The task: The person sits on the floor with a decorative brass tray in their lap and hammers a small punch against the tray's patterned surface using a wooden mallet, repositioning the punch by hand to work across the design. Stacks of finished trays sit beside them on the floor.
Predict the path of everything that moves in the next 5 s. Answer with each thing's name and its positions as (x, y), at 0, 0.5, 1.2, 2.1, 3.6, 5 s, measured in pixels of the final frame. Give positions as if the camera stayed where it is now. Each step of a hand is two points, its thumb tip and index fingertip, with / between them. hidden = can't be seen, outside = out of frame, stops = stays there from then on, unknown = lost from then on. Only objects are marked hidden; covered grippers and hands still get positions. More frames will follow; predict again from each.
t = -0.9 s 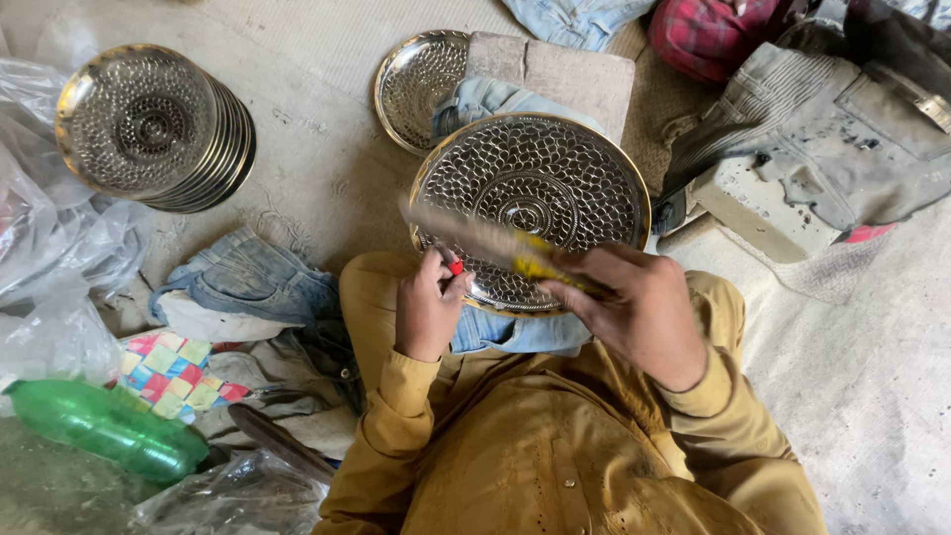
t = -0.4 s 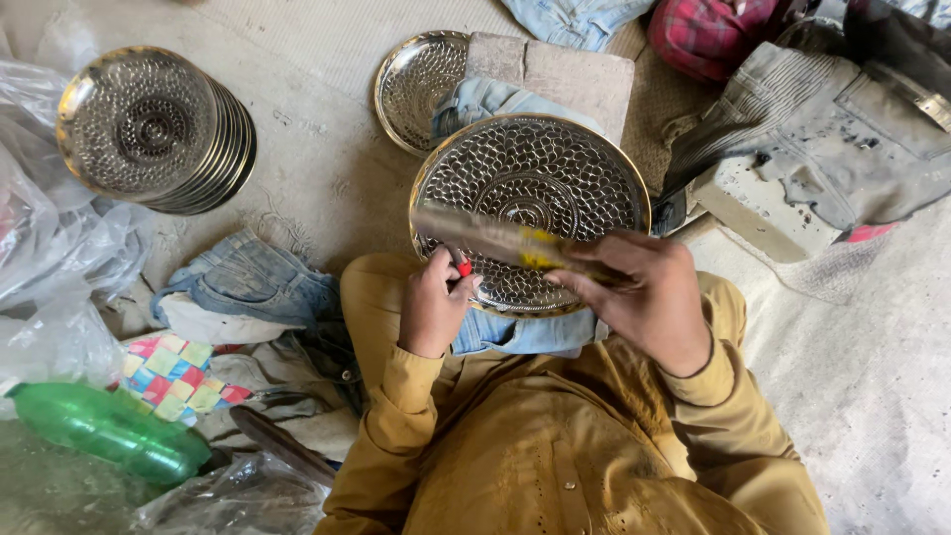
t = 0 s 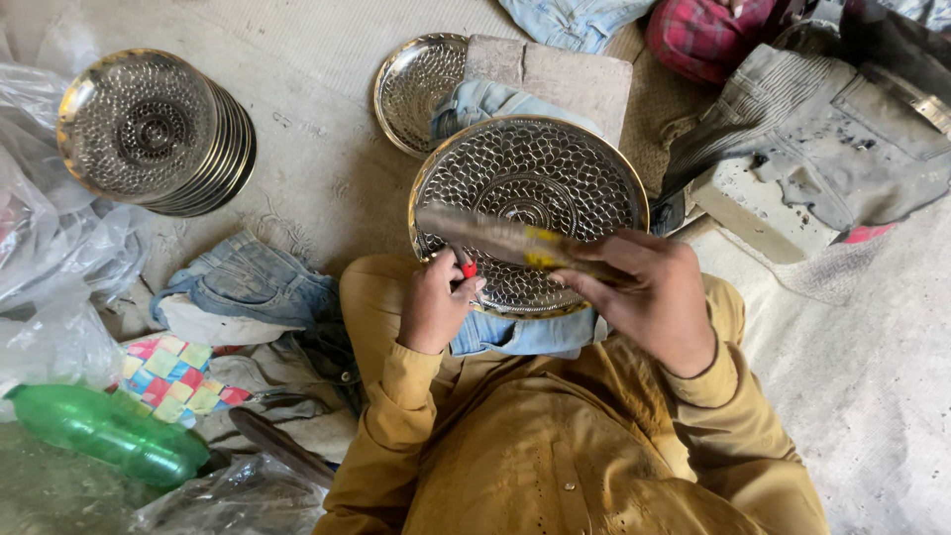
wooden mallet stick with yellow marks: (519, 245) (524, 237) (557, 245) (484, 300) (490, 298) (513, 262)
small metal punch with red band: (465, 266) (462, 270) (408, 273) (430, 314) (436, 312) (458, 274)
left hand: (482, 278)/(467, 271) (474, 276)/(459, 266) (428, 270)/(413, 267) (446, 297)/(429, 286) (452, 301)/(436, 289) (480, 281)/(462, 282)
right hand: (559, 281)/(576, 259) (585, 287)/(603, 255) (621, 306)/(626, 277) (543, 351)/(547, 314) (541, 345)/(550, 314) (553, 290)/(568, 270)

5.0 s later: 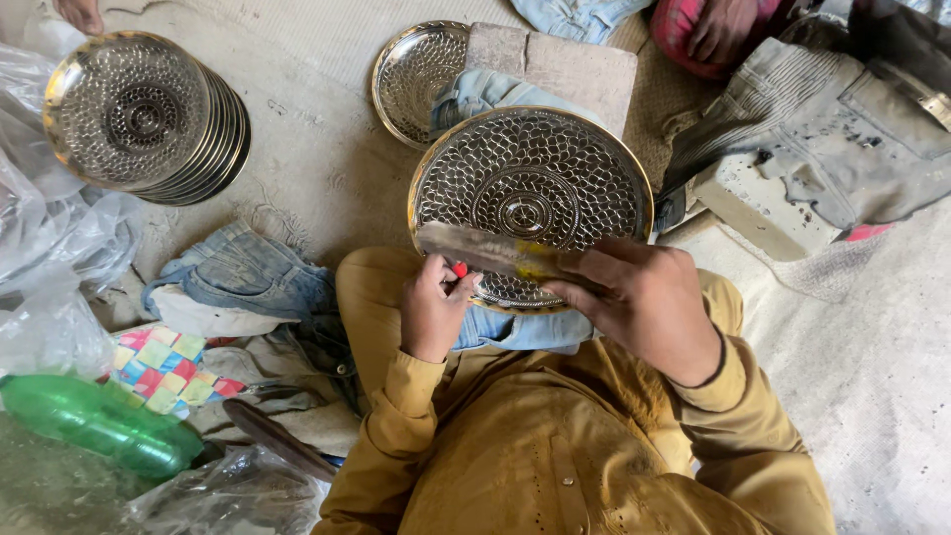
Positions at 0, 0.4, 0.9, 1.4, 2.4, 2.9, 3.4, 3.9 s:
wooden mallet stick with yellow marks: (513, 257) (520, 251) (522, 222) (535, 248) (573, 239) (483, 297) (479, 294) (465, 301)
small metal punch with red band: (456, 267) (464, 267) (470, 258) (475, 262) (410, 277) (419, 295) (428, 312) (427, 317)
left hand: (478, 275)/(459, 275) (484, 276)/(467, 275) (489, 274)/(472, 266) (493, 278)/(479, 269) (435, 278)/(419, 269) (442, 295)/(423, 277) (443, 295)/(427, 280) (450, 302)/(434, 293)
right hand: (553, 286)/(569, 266) (559, 275)/(574, 261) (571, 265)/(590, 254) (578, 270)/(603, 258) (590, 318)/(610, 269) (557, 344)/(561, 293) (538, 338)/(532, 301) (527, 341)/(518, 306)

